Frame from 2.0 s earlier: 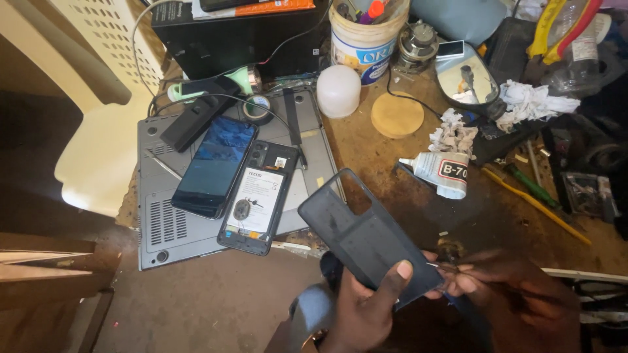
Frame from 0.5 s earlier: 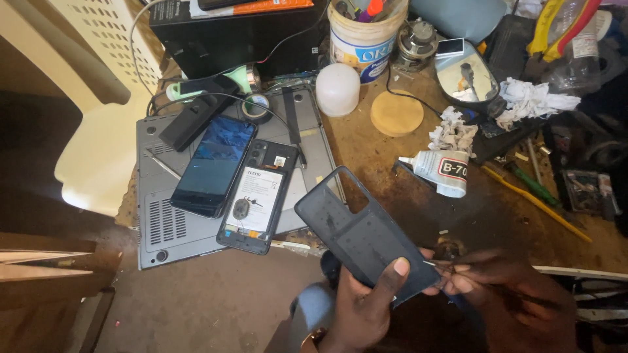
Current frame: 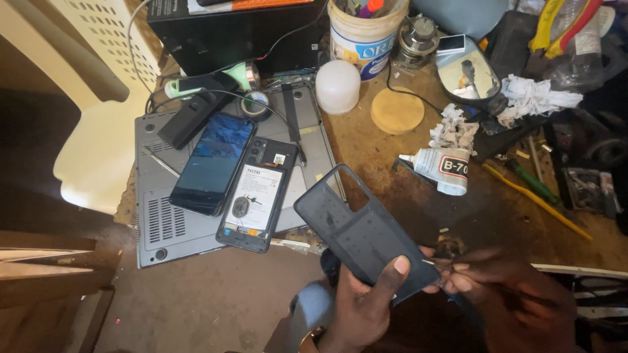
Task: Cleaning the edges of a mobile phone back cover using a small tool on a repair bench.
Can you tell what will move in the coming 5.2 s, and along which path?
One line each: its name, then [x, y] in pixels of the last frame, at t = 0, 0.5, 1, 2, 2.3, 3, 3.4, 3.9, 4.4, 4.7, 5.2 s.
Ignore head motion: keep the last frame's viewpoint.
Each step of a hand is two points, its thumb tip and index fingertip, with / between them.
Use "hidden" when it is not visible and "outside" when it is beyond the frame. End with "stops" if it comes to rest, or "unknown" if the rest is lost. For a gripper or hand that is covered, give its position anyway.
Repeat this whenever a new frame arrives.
dark grey phone back cover: [367, 235] [366, 234] [368, 235] [368, 234] [364, 235] [371, 233] [357, 229] stops
thin metal scraping tool: [481, 277] [483, 278] [482, 282] [484, 280] [498, 277] [520, 268] [495, 274] [481, 288] [480, 284] [483, 281] [479, 284]
left hand: [401, 258]/[414, 244] [399, 259]/[402, 233] [402, 260]/[408, 242] [403, 257]/[416, 246] [399, 254]/[409, 241] [411, 256]/[441, 252] [388, 240]/[417, 220] [383, 240]/[404, 228] [383, 240]/[398, 224] [382, 239]/[405, 231] [381, 239]/[403, 229]
right hand: [457, 281]/[458, 281] [456, 278]/[457, 276] [452, 282]/[450, 279] [460, 282]/[458, 276] [470, 279]/[468, 289] [478, 266]/[483, 260] [464, 271]/[475, 264] [445, 287]/[446, 276] [451, 286]/[448, 274] [450, 279]/[452, 270] [446, 279]/[442, 276]

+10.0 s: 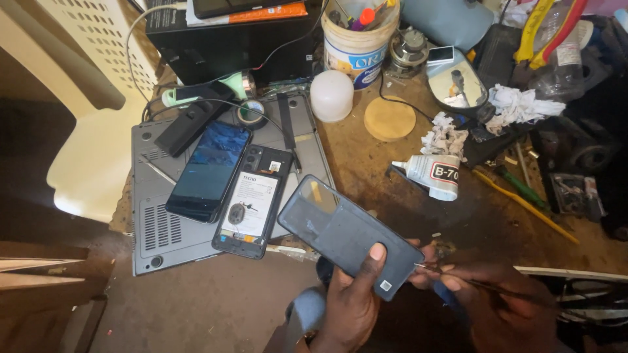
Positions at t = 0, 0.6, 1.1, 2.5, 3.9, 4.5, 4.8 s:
thin metal scraping tool: [481, 284] [481, 286] [485, 281] [486, 280] [488, 281] [479, 289] [459, 305]
right hand: [448, 282]/[440, 273] [445, 285]/[442, 277] [452, 274]/[451, 267] [452, 274]/[451, 273] [455, 275]/[448, 269] [443, 288]/[439, 279] [425, 299]/[416, 290]

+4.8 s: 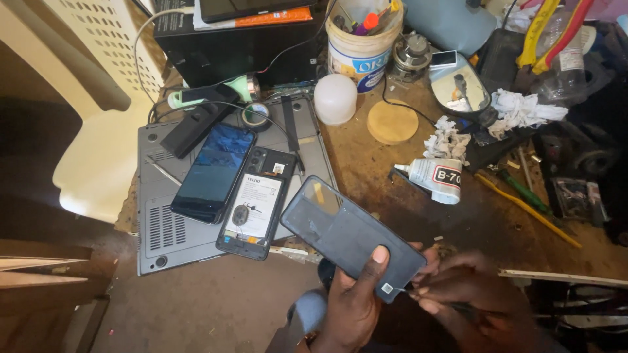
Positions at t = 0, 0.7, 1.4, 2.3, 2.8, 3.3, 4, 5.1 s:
left hand: [379, 248]/[393, 234] [376, 246]/[395, 235] [375, 240]/[420, 229] [378, 245]/[426, 232] stops
right hand: [425, 301]/[416, 292] [414, 308]/[409, 301] [421, 297]/[413, 284] [427, 304]/[419, 302] stops

